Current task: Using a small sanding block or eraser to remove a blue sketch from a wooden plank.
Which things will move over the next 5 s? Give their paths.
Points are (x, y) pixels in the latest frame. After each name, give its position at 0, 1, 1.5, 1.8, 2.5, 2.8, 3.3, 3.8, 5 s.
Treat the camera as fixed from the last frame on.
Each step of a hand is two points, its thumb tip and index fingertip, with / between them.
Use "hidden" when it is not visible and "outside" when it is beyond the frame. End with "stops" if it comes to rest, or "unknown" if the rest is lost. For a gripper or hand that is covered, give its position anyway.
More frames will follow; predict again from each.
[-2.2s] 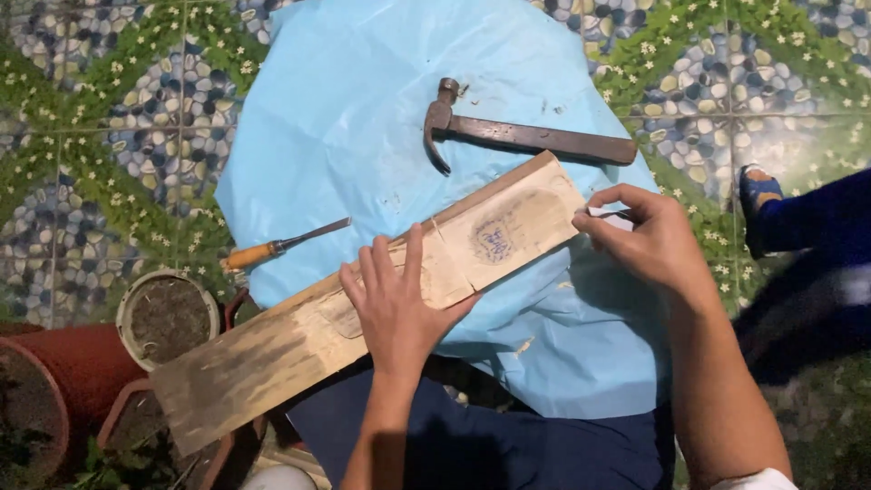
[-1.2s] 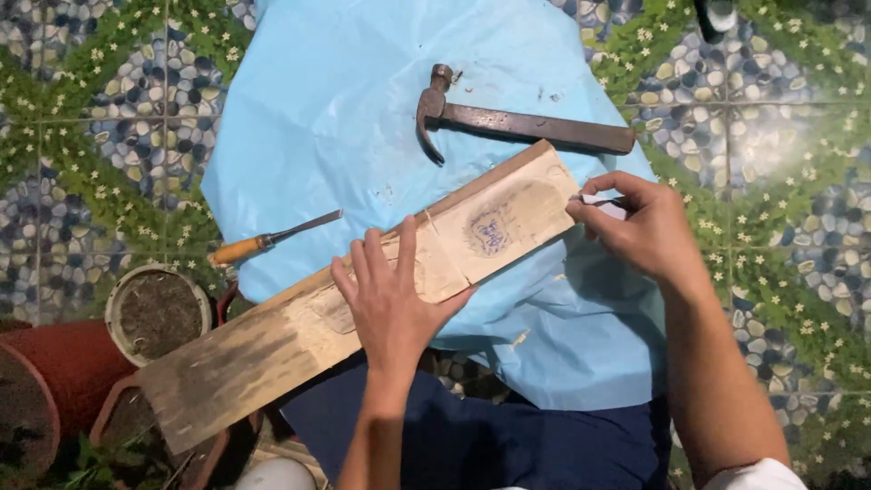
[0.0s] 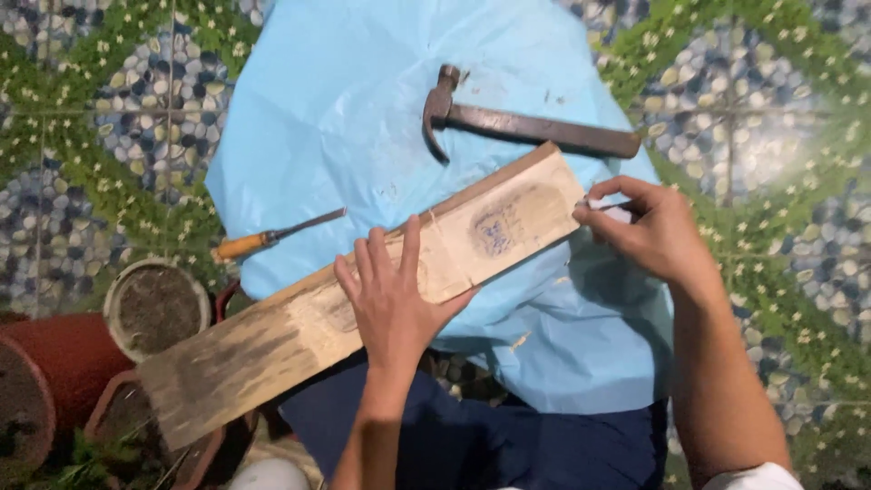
small folded piece of sandpaper: (608, 208) (607, 207) (606, 206) (605, 205) (628, 211) (624, 220) (615, 220) (591, 234) (583, 232)
right hand: (578, 213)/(587, 211) (576, 209)/(582, 203) (576, 207)/(582, 201) (577, 205)/(583, 203) (599, 208)/(609, 200) (592, 217)/(600, 208) (597, 219)/(601, 209) (593, 237)/(587, 222) (603, 241)/(579, 218)

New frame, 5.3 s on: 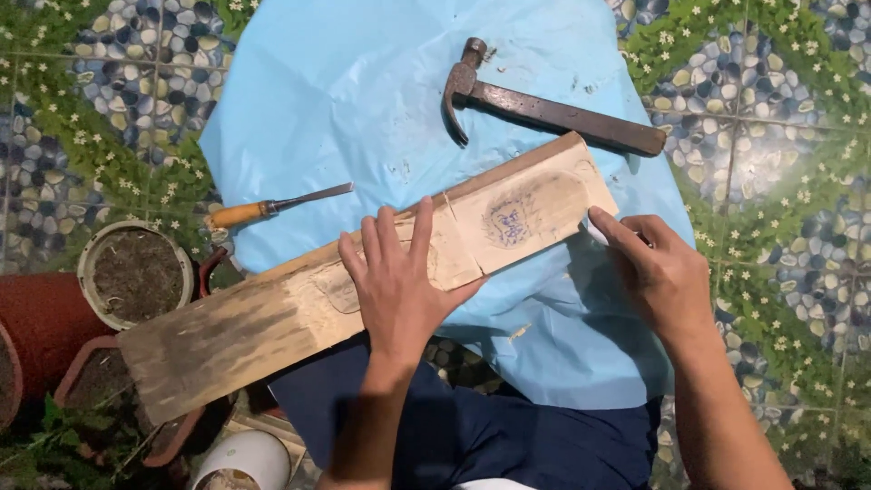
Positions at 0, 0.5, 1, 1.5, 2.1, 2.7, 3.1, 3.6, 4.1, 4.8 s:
small folded piece of sandpaper: (597, 230) (598, 232) (596, 231) (597, 228) (596, 225) (628, 226) (630, 223) (611, 206) stops
right hand: (625, 240)/(597, 215) (626, 241)/(597, 218) (627, 243)/(598, 217) (629, 244)/(599, 215) (623, 239)/(598, 212) (616, 225)/(630, 210) (619, 222)/(630, 215) (609, 220)/(602, 211) stops

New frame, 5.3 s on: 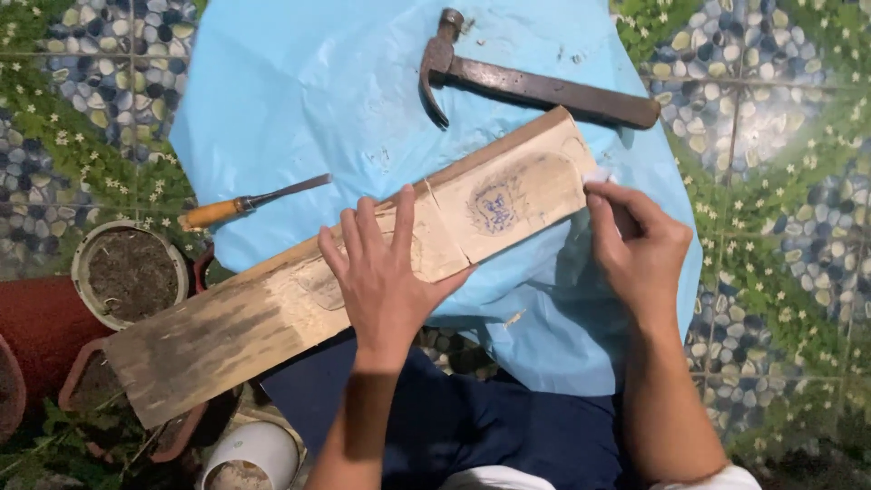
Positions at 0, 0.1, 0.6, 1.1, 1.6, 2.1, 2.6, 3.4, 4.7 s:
small folded piece of sandpaper: (600, 180) (600, 187) (599, 180) (610, 193) (610, 197) (610, 185) stops
right hand: (597, 198)/(590, 191) (597, 203)/(589, 192) (592, 203)/(586, 188) (603, 228)/(590, 190) (603, 236)/(588, 192) (595, 220)/(588, 176) (598, 238)/(589, 183) (597, 222)/(585, 167) (598, 229)/(585, 174)

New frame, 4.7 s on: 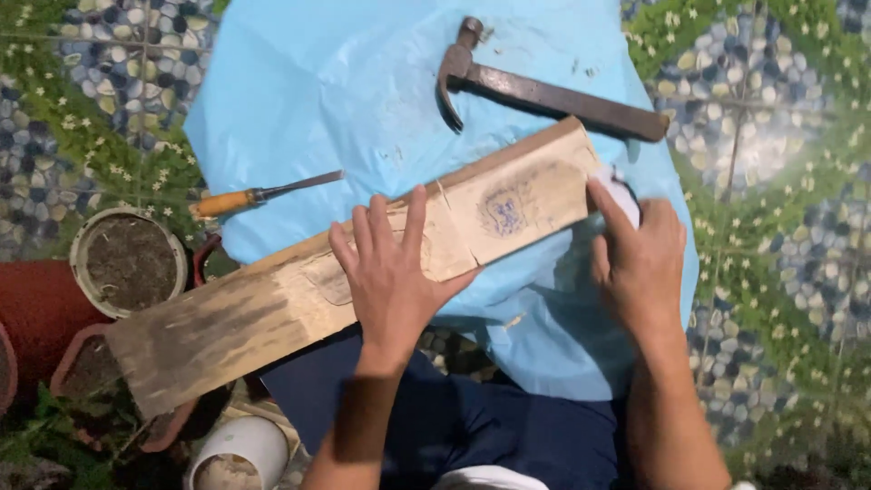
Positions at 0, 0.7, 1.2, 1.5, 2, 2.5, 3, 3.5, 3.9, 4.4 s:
small folded piece of sandpaper: (619, 196) (627, 194) (627, 206) (632, 194) (629, 209) (621, 212) (628, 225) (629, 203) (621, 208) (583, 239)
right hand: (605, 237)/(595, 182) (611, 229)/(603, 178) (613, 245)/(604, 195) (615, 232)/(607, 183) (613, 245)/(606, 192) (606, 250)/(597, 198) (613, 259)/(603, 206) (613, 240)/(603, 189) (609, 248)/(598, 197) (575, 272)/(563, 226)

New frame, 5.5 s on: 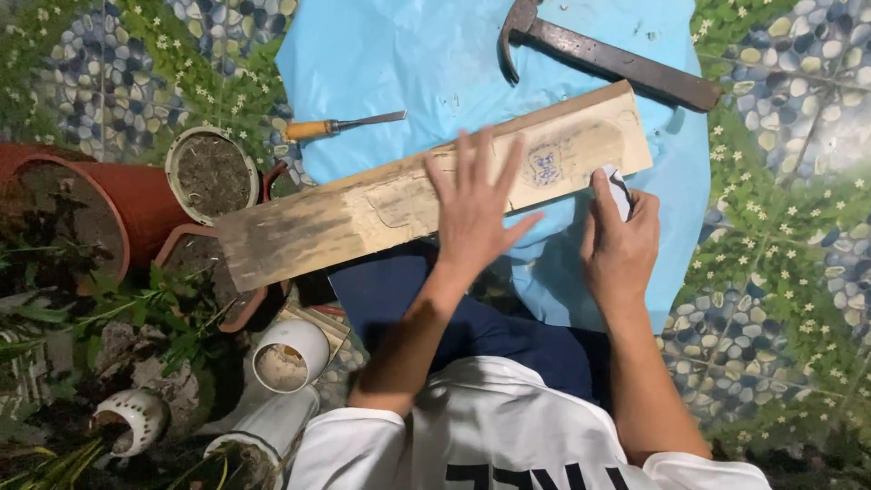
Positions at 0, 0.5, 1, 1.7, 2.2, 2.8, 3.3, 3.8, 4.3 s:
small folded piece of sandpaper: (616, 191) (614, 191) (619, 199) (617, 192) (625, 189) (613, 194) (623, 190) (550, 204) (543, 210)
left hand: (545, 212)/(524, 142) (553, 195)/(529, 117) (554, 193)/(529, 117) (553, 190)/(529, 116) (550, 192)/(529, 115) (554, 191)/(529, 115) (550, 208)/(498, 118) (510, 210)/(460, 137) (511, 206)/(456, 139)
right hand: (598, 205)/(600, 173) (598, 204)/(593, 173) (598, 206)/(598, 175) (597, 205)/(599, 174) (603, 200)/(606, 170) (592, 205)/(592, 174) (600, 203)/(605, 168) (567, 209)/(550, 191) (565, 221)/(541, 199)

